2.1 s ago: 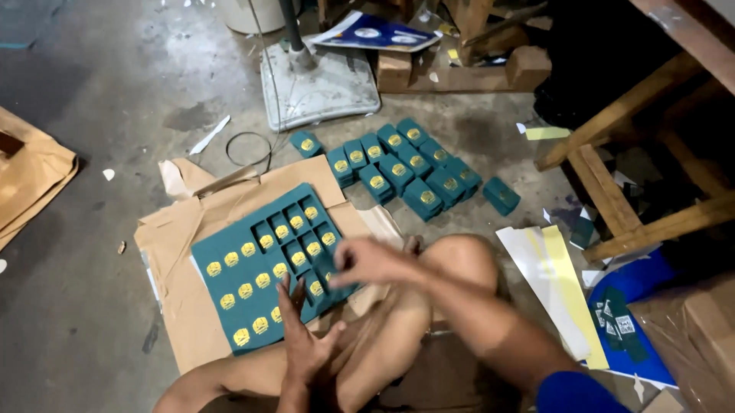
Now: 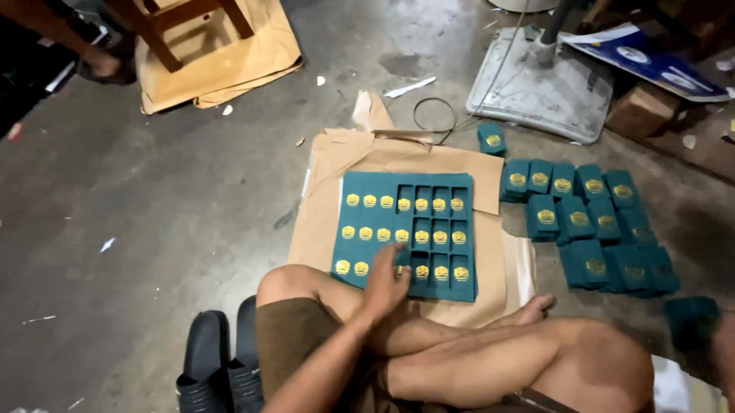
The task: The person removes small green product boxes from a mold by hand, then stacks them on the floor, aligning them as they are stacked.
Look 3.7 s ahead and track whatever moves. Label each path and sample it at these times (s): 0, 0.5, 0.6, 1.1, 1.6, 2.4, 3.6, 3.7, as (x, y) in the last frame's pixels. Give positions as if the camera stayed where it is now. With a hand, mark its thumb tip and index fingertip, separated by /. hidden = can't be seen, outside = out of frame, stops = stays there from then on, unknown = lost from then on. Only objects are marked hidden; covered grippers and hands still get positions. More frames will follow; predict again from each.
left hand: (408, 268)/(403, 243) (409, 294)/(382, 234) (407, 289)/(385, 231) (398, 257)/(388, 233) (399, 291)/(375, 229) (392, 295)/(367, 228) (394, 296)/(361, 236) (396, 294)/(360, 232)

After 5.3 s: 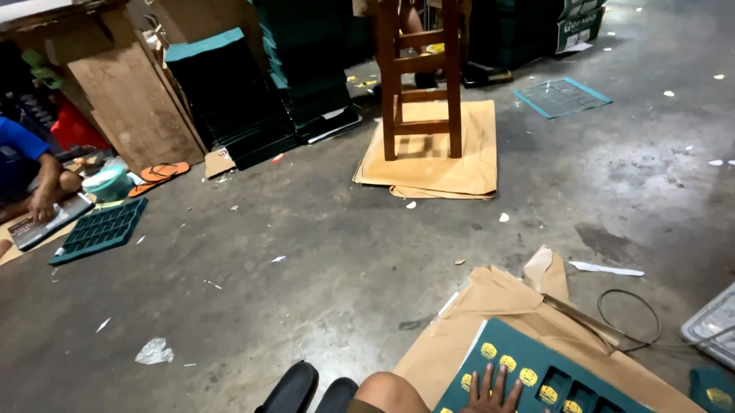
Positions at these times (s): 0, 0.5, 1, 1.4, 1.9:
left hand: (517, 394)/(519, 376) (517, 398)/(517, 370) outside/(512, 377) outside/(525, 371) outside/(516, 369)

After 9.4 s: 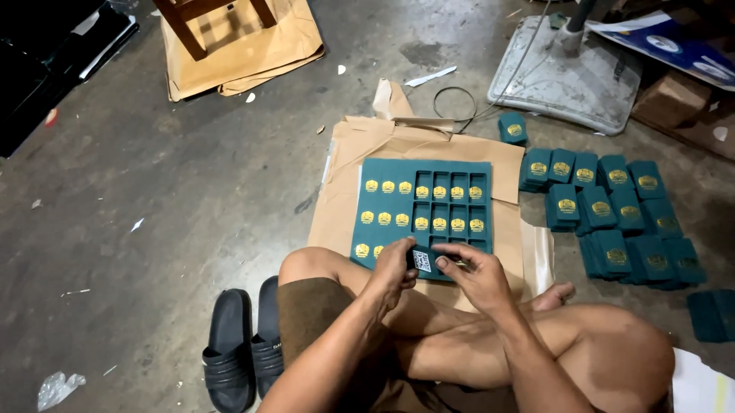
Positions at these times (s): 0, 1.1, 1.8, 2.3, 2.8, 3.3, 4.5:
stack of green cards with gold logo: (424, 262) (428, 271) (422, 273) (427, 271) outside (667, 314) (650, 311)
left hand: (410, 238)/(413, 249) (414, 249)/(428, 258) (413, 249)/(418, 247) (435, 271)/(442, 258) (436, 282)/(445, 256) (409, 298)/(417, 277) (401, 273)/(389, 207)
right hand: (440, 263)/(435, 248) (460, 256)/(446, 257) (454, 268)/(439, 261) (445, 304)/(452, 293) (716, 317)/outside (667, 330)/(683, 326) (499, 250)/(497, 236)

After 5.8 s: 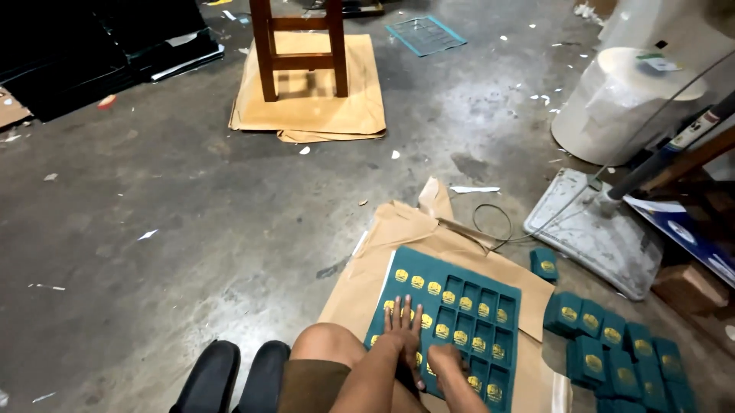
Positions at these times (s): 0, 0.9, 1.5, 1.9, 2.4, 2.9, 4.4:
stack of green cards with gold logo: (432, 367) (432, 367) (434, 360) (433, 364) (435, 366) (433, 348) (487, 386)
left hand: (420, 388)/(417, 305) (417, 385)/(415, 303) (429, 379)/(419, 303) (443, 353)/(421, 342) (442, 351)/(428, 346) (430, 325)/(420, 328) (467, 344)/(469, 357)
right hand: (436, 353)/(436, 357) (445, 343)/(431, 347) (444, 338)/(432, 343) (442, 338)/(436, 342) (449, 342)/(440, 346) (449, 336)/(437, 339) (483, 393)/(485, 370)

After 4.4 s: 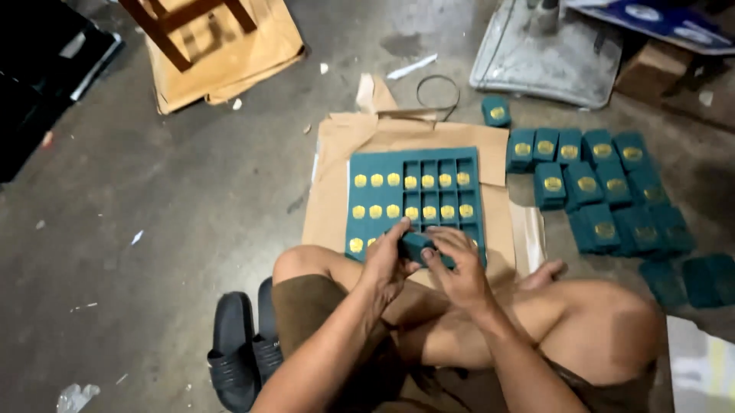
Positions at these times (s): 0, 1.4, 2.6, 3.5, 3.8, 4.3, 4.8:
stack of green cards with gold logo: (418, 247) (411, 252) (410, 258) (417, 264) (422, 258) (428, 254) (431, 257)
left hand: (403, 220)/(413, 230) (388, 227)/(407, 237) (396, 234)/(402, 247) (399, 241)/(402, 265) (402, 232)/(407, 248) (406, 226)/(414, 242) (409, 232)/(414, 245)
right hand: (424, 254)/(423, 235) (453, 241)/(431, 241) (425, 269)/(422, 248) (445, 262)/(437, 256) (450, 257)/(442, 249) (452, 254)/(440, 243) (457, 257)/(447, 243)

